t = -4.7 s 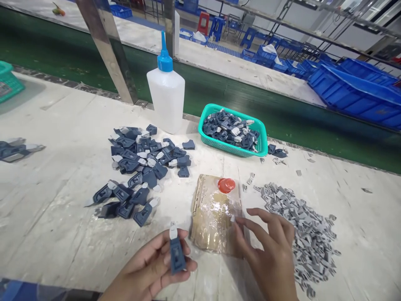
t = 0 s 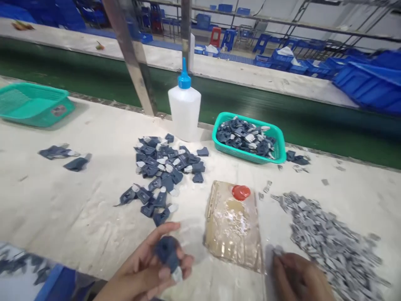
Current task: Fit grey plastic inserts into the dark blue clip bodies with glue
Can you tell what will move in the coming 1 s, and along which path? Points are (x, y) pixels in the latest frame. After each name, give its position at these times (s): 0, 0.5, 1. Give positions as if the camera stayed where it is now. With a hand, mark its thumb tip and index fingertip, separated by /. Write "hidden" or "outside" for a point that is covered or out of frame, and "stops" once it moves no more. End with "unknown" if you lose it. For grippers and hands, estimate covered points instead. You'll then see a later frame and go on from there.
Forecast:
small grey plastic insert: hidden (277, 252) (239, 221)

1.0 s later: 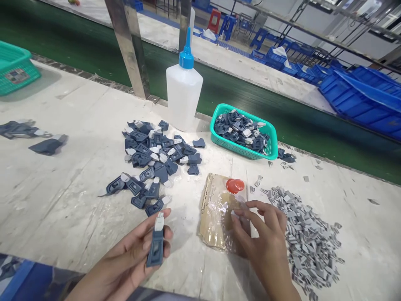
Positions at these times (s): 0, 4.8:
right hand: (238, 216)/(239, 214) (272, 244)/(271, 241)

